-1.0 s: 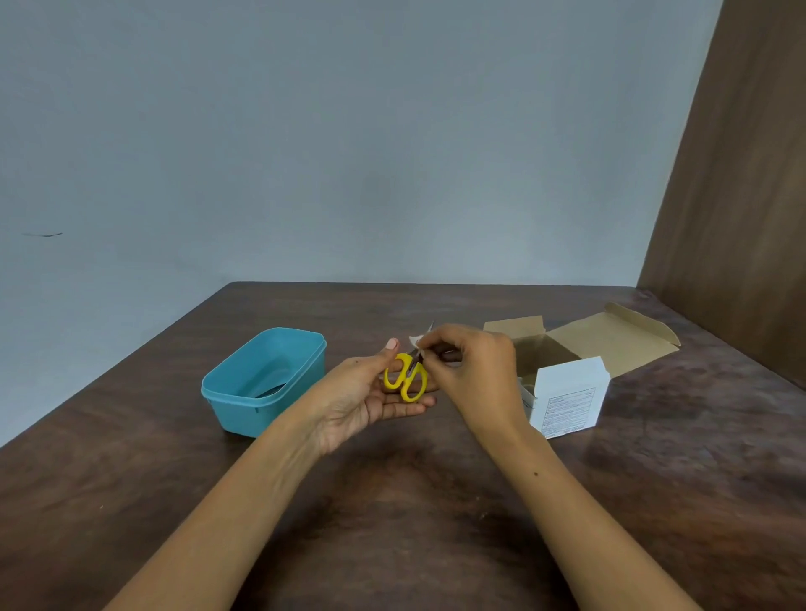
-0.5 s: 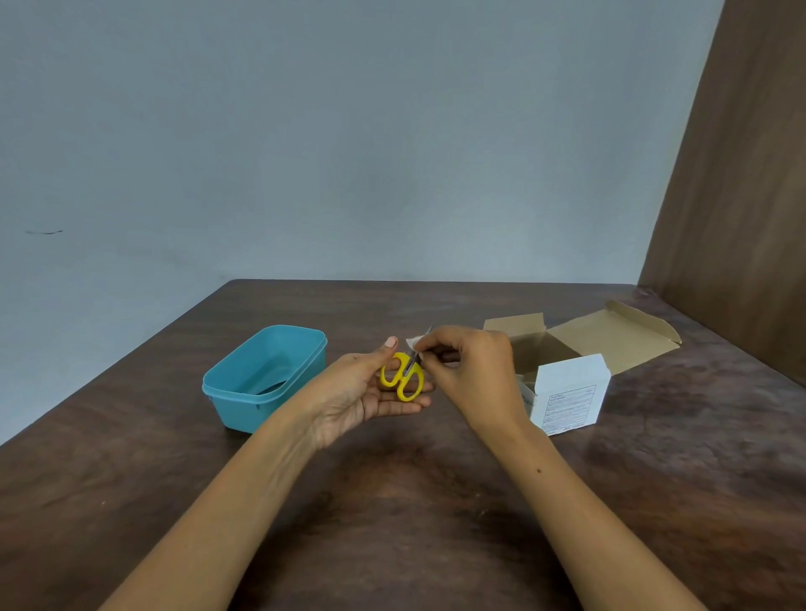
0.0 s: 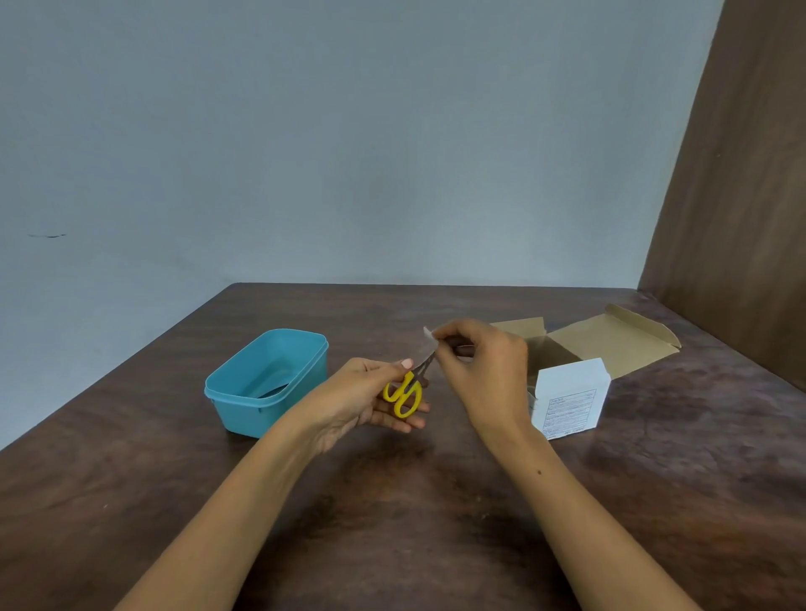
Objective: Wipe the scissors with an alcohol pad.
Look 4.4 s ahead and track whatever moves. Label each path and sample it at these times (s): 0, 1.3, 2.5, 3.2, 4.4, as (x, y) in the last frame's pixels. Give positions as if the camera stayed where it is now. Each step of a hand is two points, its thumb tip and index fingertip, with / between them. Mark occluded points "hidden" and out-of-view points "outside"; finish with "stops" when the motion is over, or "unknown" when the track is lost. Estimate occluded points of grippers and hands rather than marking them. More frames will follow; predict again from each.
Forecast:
yellow-handled scissors: (411, 383) (399, 383) (400, 360) (401, 365) (395, 357)
small white alcohol pad: (431, 336) (417, 349) (411, 347) (412, 352) (457, 320)
left hand: (412, 359)/(428, 390) (413, 371)/(416, 385) (410, 360)/(376, 343) (409, 364)/(388, 357) (405, 357)/(384, 354)
right hand: (437, 336)/(434, 336) (426, 356)/(414, 347) (420, 353)/(432, 334) (421, 360)/(432, 335) (475, 312)/(490, 303)

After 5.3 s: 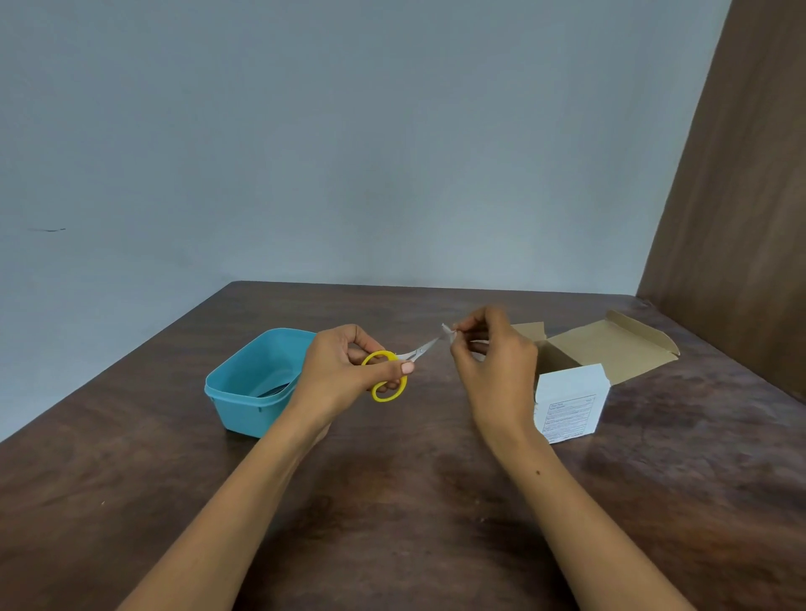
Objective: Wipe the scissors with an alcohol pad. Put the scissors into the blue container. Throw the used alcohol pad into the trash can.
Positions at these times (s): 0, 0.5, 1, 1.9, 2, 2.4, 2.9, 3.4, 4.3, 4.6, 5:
yellow-handled scissors: (398, 364) (381, 351) (277, 349) (287, 378) (286, 378) hidden hidden hidden hidden hidden hidden
small white alcohol pad: (450, 333) (424, 342) (375, 377) (378, 375) (378, 374) (386, 367) (410, 359) (472, 394) outside hidden hidden
left hand: (413, 367)/(380, 360) (395, 353)/(365, 346) (298, 345)/(259, 343) (303, 360)/(275, 361) (301, 358)/(272, 363) (316, 320)/(309, 320) (386, 369)/(387, 365) (426, 382)/(428, 373) outside outside outside
right hand: (458, 330)/(463, 327) (427, 340)/(437, 338) (383, 380)/(385, 376) (387, 379)/(388, 375) (387, 379)/(389, 374) (397, 371)/(396, 367) (414, 358)/(420, 358) (479, 393)/(487, 393) outside outside outside

